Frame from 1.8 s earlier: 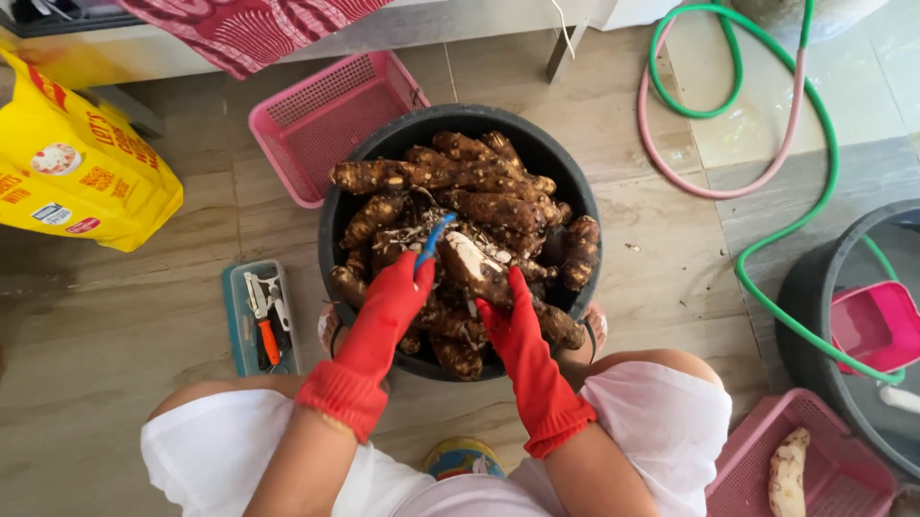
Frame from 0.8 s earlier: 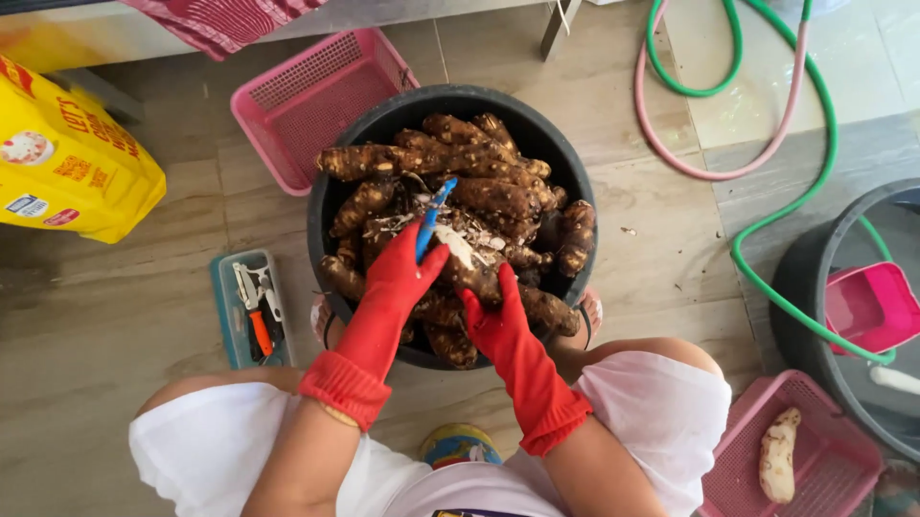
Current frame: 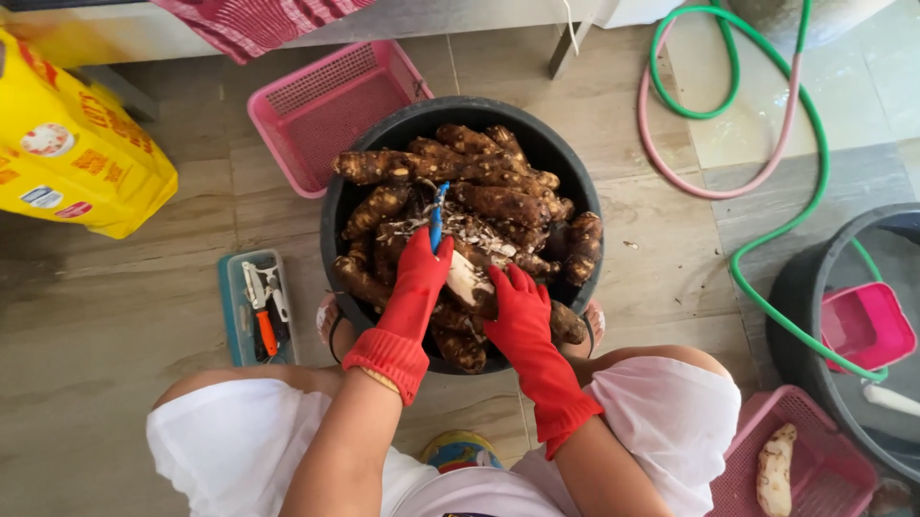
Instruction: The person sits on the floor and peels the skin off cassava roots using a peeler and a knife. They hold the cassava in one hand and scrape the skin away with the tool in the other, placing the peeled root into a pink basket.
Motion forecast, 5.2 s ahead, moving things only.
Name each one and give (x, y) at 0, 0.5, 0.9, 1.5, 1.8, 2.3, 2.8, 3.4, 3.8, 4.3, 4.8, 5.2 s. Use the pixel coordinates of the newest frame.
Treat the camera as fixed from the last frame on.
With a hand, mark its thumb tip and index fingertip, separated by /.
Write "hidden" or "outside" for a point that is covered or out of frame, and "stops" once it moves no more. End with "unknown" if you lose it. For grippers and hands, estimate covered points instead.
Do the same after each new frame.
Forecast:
blue peeler: (437, 215) (455, 210) (474, 264) (475, 292) (456, 256) (450, 250) (438, 243) (460, 259) (439, 243) (443, 244) (442, 240) (425, 246)
partly peeled cassava root: (473, 279) (479, 261) (494, 256) (486, 278) (481, 289) (484, 286) (485, 284) (490, 289) (482, 291) stops
left hand: (450, 235)/(433, 232) (454, 234)/(453, 232) (453, 284)/(451, 270) (457, 312)/(449, 308) (444, 282)/(437, 274) (440, 276)/(440, 274) (435, 268)/(429, 263) (452, 286)/(445, 279) (434, 273)/(433, 276) (440, 274)/(440, 278) (443, 272)/(437, 270) (435, 269)/(431, 272)
right hand: (485, 322)/(492, 267) (455, 308)/(478, 253) (467, 309)/(490, 259) (463, 329)/(492, 273) (459, 342)/(492, 271) (459, 336)/(484, 274) (470, 326)/(489, 280) (473, 320)/(488, 281) (473, 323)/(486, 280) (483, 314)/(491, 284) (500, 300)/(486, 307) (496, 297)/(480, 309)

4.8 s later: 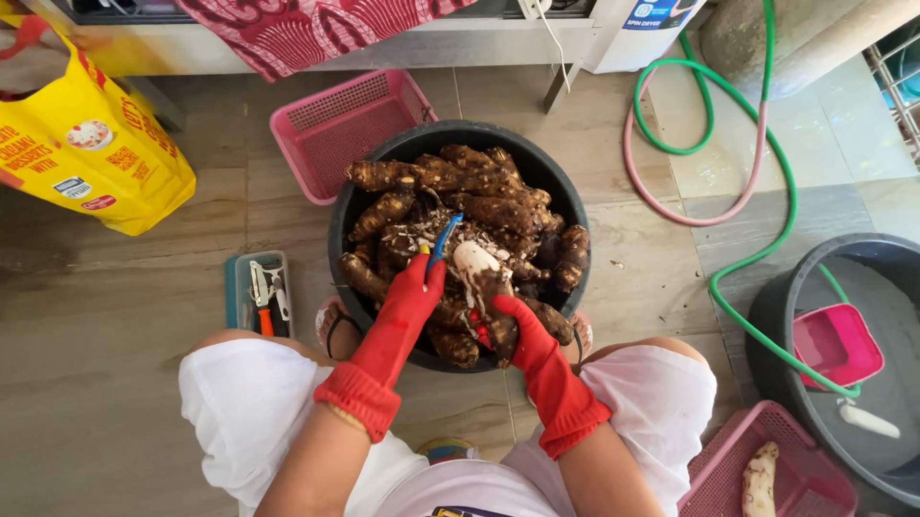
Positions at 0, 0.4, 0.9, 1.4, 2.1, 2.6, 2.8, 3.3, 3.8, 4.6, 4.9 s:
blue peeler: (444, 238) (429, 243) (418, 260) (461, 250) (452, 227) (451, 220) (476, 277) (472, 279) (468, 270) (469, 247) (474, 267)
partly peeled cassava root: (484, 292) (482, 292) (486, 267) (499, 268) (482, 289) (483, 293) (487, 296) (485, 298) (481, 296) stops
left hand: (444, 267)/(439, 268) (437, 263)/(433, 268) (432, 263)/(431, 267) (473, 280)/(465, 271) (449, 249)/(438, 250) (440, 246)/(433, 248) (459, 283)/(448, 282) (460, 281)/(451, 278) (457, 276)/(445, 274) (460, 264)/(446, 266) (464, 272)/(450, 271)
right hand: (496, 295)/(482, 303) (492, 291)/(477, 303) (561, 244)/(503, 236) (515, 248)/(493, 253) (495, 260)/(468, 296) (485, 270)/(470, 287) (475, 290)/(476, 275) (470, 299)/(480, 273) (458, 305)/(482, 266) (457, 318)/(475, 281) (457, 318)/(478, 277)

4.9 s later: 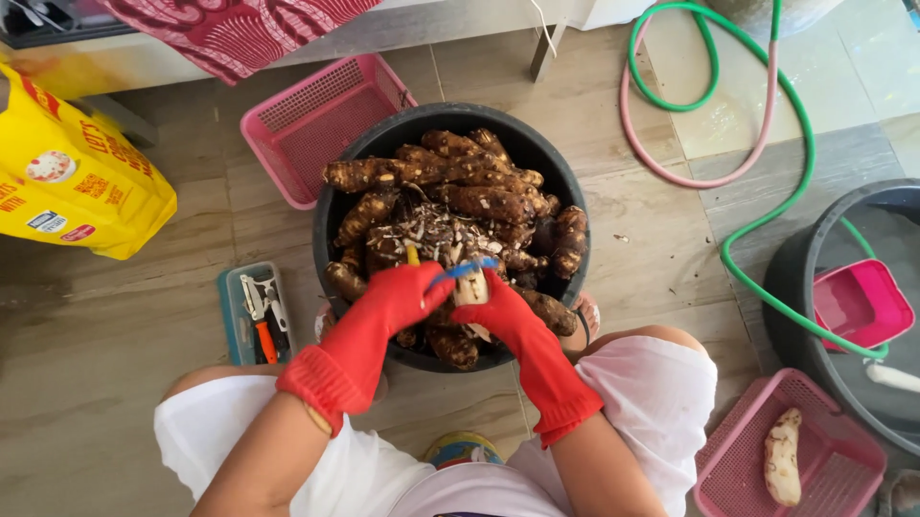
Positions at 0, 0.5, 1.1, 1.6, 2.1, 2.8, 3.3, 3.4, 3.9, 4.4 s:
blue peeler: (460, 270) (434, 210) (464, 270) (459, 270) (466, 276) (474, 272) (423, 240) (432, 245) (440, 233) (439, 237)
partly peeled cassava root: (471, 292) (460, 291) (487, 293) (481, 295) (480, 302) (488, 299) (481, 291) (483, 290) (478, 295) (472, 297)
left hand: (448, 278)/(436, 276) (461, 239)/(440, 230) (449, 289)/(439, 283) (443, 288)/(436, 278) (446, 293)/(437, 287) (447, 277)/(438, 272) (416, 269)/(410, 256) (422, 274)/(417, 262) (428, 261)/(423, 251) (424, 265)/(421, 253)
right hand: (446, 326)/(468, 277) (434, 320)/(471, 262) (484, 277)/(479, 265) (472, 293)/(481, 263) (461, 297)/(487, 259) (459, 297)/(496, 255) (453, 294)/(486, 248) (454, 294)/(487, 249) (447, 307)/(478, 261) (453, 309)/(488, 255)

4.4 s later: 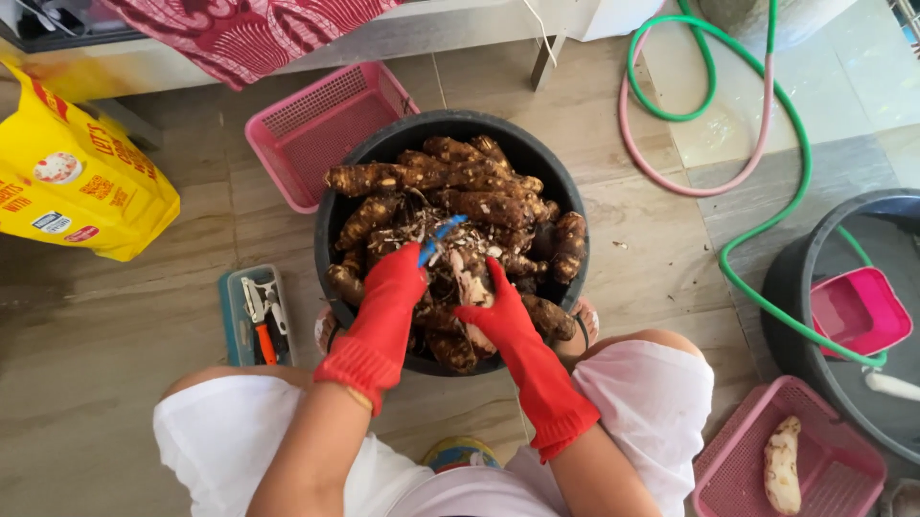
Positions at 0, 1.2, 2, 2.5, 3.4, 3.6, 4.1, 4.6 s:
blue peeler: (438, 236) (438, 206) (452, 233) (444, 236) (453, 241) (434, 229) (449, 236) (414, 219)
partly peeled cassava root: (471, 294) (480, 286) (479, 294) (479, 283) (476, 280) (468, 275) stops
left hand: (423, 263)/(421, 251) (452, 234)/(437, 234) (436, 264)/(434, 255) (428, 269)/(426, 260) (434, 271)/(434, 264) (416, 255)/(419, 257) (427, 266)/(429, 260) (431, 248)/(431, 256)

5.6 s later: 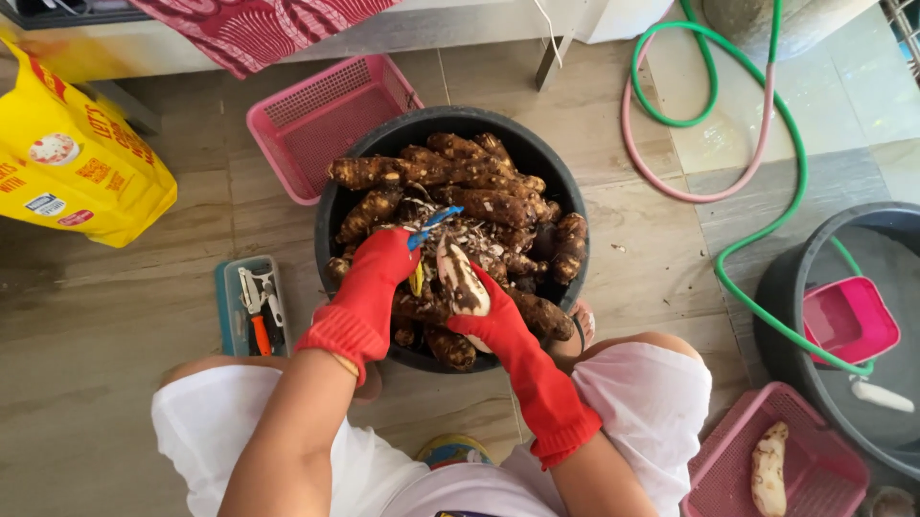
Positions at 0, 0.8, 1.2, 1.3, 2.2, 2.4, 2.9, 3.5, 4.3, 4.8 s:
blue peeler: (433, 224) (457, 278) (428, 236) (422, 236) (428, 249) (463, 297) (461, 268) (439, 259) (449, 283) (461, 279)
left hand: (423, 249)/(415, 246) (427, 292)/(432, 284) (406, 259)/(404, 256) (402, 262)/(406, 261) (417, 281)/(412, 273) (437, 304)/(436, 296) (428, 277)/(424, 273) (411, 286)/(417, 268) (423, 304)/(424, 292) (431, 298)/(435, 287)
right hand: (445, 326)/(467, 267) (452, 326)/(482, 264) (456, 333)/(471, 259) (454, 331)/(471, 257) (449, 317)/(476, 269) (451, 315)/(467, 274) (439, 314)/(466, 271) (439, 328)/(469, 270) (437, 312)/(451, 275) (443, 305)/(467, 267)

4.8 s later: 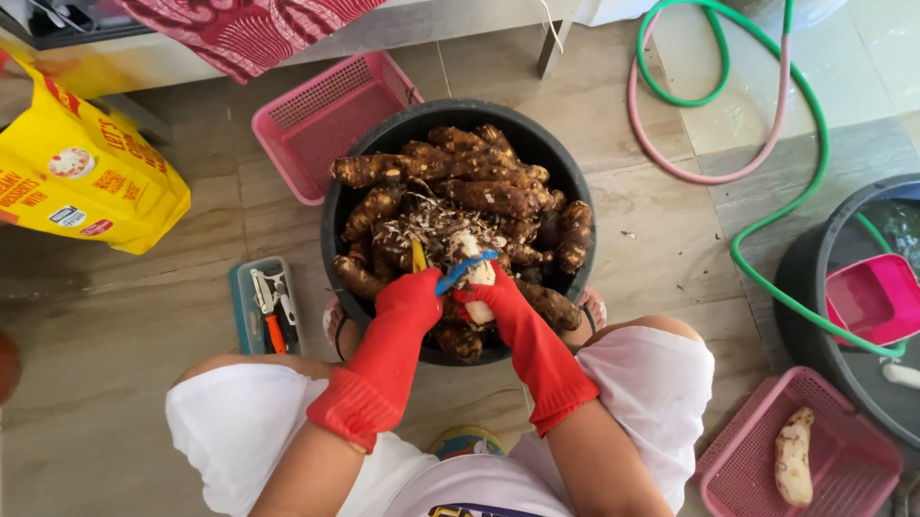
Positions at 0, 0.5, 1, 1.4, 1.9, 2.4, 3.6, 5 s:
blue peeler: (464, 269) (456, 264) (457, 251) (458, 267) (453, 247) (450, 264) (444, 247) (444, 251)
partly peeled cassava root: (476, 276) (472, 275) (479, 272) (480, 273) (475, 278) (471, 281) (464, 272) (454, 281)
left hand: (435, 288)/(440, 278) (434, 291)/(440, 281) (446, 284)/(448, 279) (446, 299)/(453, 291) (442, 282)/(446, 267) (426, 284)/(432, 268) (418, 262)/(416, 258) (419, 255)/(411, 246)
right hand: (447, 295)/(471, 256) (455, 292)/(476, 261) (465, 286)/(476, 270) (489, 273)/(475, 281) (483, 269)/(464, 289) (459, 279)/(477, 262) (451, 307)/(475, 268) (467, 326)/(479, 272)

